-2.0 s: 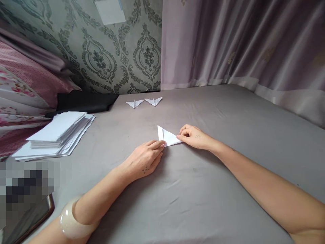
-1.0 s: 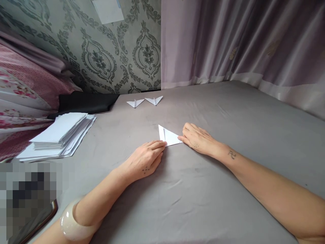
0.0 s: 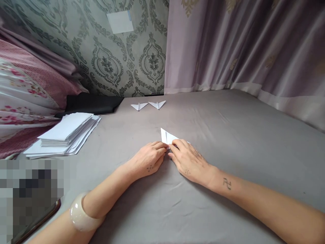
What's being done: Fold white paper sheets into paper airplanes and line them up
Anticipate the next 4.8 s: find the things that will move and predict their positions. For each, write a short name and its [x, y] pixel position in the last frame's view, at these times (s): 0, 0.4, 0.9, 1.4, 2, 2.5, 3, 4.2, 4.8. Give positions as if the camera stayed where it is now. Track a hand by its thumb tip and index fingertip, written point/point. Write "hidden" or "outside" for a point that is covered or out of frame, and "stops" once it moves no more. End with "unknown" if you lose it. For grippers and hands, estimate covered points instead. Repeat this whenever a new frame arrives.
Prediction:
folded white paper airplane: [170, 138] [169, 138] [169, 140] [171, 140] [173, 140] [168, 142] [171, 165] [175, 182] [175, 168]
left hand: [164, 154]/[170, 153] [163, 154]/[170, 153] [162, 154]/[170, 151] [162, 154]/[171, 151] [166, 149]/[169, 149] [166, 143]/[168, 139] [163, 147]/[165, 149] [168, 161]/[166, 159] [164, 151]/[163, 150]
right hand: [170, 154]/[169, 151] [171, 156]/[169, 149] [175, 154]/[174, 150] [183, 151]/[185, 156] [194, 135]/[185, 133] [172, 145]/[171, 149] [171, 148]/[170, 154] [172, 160]/[175, 167] [169, 149]/[169, 158]

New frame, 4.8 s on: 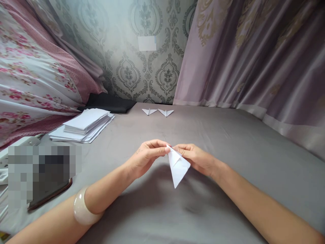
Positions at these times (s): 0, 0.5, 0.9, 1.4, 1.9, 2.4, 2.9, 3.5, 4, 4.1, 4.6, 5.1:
folded white paper airplane: [178, 166] [175, 161] [176, 163] [178, 163] [174, 154] [178, 156] [173, 153] [170, 151] [171, 151] stops
left hand: [170, 150]/[169, 149] [169, 146]/[167, 147] [169, 148]/[167, 149] [170, 151]/[167, 154] [166, 146]/[162, 150] [168, 148]/[164, 153] [165, 146]/[161, 154] [161, 145]/[161, 148] [165, 151]/[167, 153] stops
right hand: [175, 149]/[173, 157] [168, 153]/[165, 152] [170, 154]/[168, 153] [172, 155]/[172, 156] [171, 144]/[169, 152] [171, 148]/[170, 154] [172, 146]/[173, 154] [175, 146]/[176, 150] [175, 147]/[175, 146] [175, 147]/[173, 144] [171, 156]/[168, 153] [173, 151]/[169, 152]

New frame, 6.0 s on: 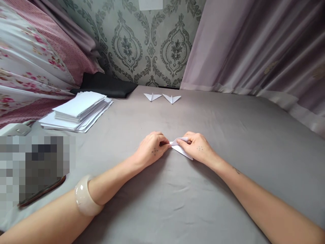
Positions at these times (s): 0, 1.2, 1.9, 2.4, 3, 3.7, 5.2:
folded white paper airplane: [180, 147] [179, 146] [178, 144] [179, 146] [180, 144] [178, 142] [178, 139]
left hand: [169, 145]/[169, 148] [166, 143]/[170, 148] [168, 144]/[168, 146] [166, 150]/[172, 151] [164, 156]/[170, 153] [156, 149]/[172, 142] [167, 154]/[171, 147]
right hand: [179, 140]/[179, 146] [180, 139]/[181, 147] [180, 139]/[183, 147] [179, 138]/[183, 147] [182, 136]/[185, 143] [179, 138]/[185, 141] [176, 154]/[175, 143]

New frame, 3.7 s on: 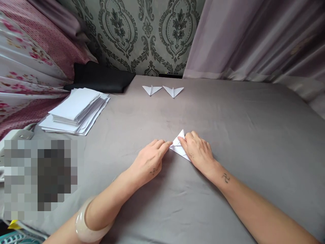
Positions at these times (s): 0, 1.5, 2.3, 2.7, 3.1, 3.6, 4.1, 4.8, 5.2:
folded white paper airplane: [178, 145] [178, 143] [178, 142] [175, 144] [177, 143] [178, 141] [178, 142] [183, 149] [188, 152]
left hand: [156, 154]/[172, 146] [167, 157]/[171, 150] [164, 158]/[173, 149] [151, 145]/[163, 143] [161, 156]/[170, 150] [165, 157]/[169, 152] [171, 152]/[169, 156] [176, 151]/[171, 149] [179, 152]/[177, 152]
right hand: [180, 139]/[186, 142] [175, 159]/[175, 147] [175, 159]/[175, 145] [175, 156]/[174, 145] [175, 157]/[175, 145] [176, 155]/[172, 145] [179, 154]/[174, 147] [194, 149]/[190, 135] [183, 156]/[181, 151]

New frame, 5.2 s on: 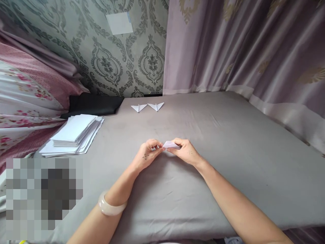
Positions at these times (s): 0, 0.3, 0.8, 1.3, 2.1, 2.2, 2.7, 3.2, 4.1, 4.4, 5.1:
folded white paper airplane: [171, 146] [172, 147] [174, 148] [172, 148] [171, 151] [171, 151] [170, 151] [172, 154] stops
right hand: [167, 149]/[166, 147] [180, 137]/[176, 134] [172, 144]/[175, 131] [171, 145]/[176, 130] [171, 149]/[165, 148] [170, 149]/[164, 148] [170, 149]/[163, 147] [174, 152]/[164, 150] [177, 151]/[166, 151] [178, 153]/[171, 154] [187, 153]/[177, 152]

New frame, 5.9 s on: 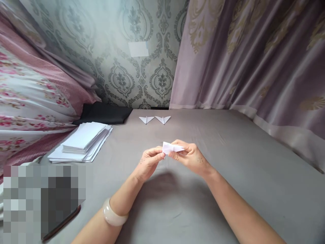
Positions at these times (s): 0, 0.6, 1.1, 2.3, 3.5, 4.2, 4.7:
left hand: [166, 154]/[166, 154] [166, 150]/[166, 155] [169, 152]/[170, 158] [168, 152]/[168, 160] [162, 159]/[170, 156] [146, 149]/[152, 144] [148, 149]/[153, 146]
right hand: [170, 154]/[168, 155] [165, 145]/[166, 151] [170, 142]/[168, 146] [171, 147]/[168, 149] [172, 153]/[169, 155] [175, 151]/[174, 155] [169, 153]/[169, 154]

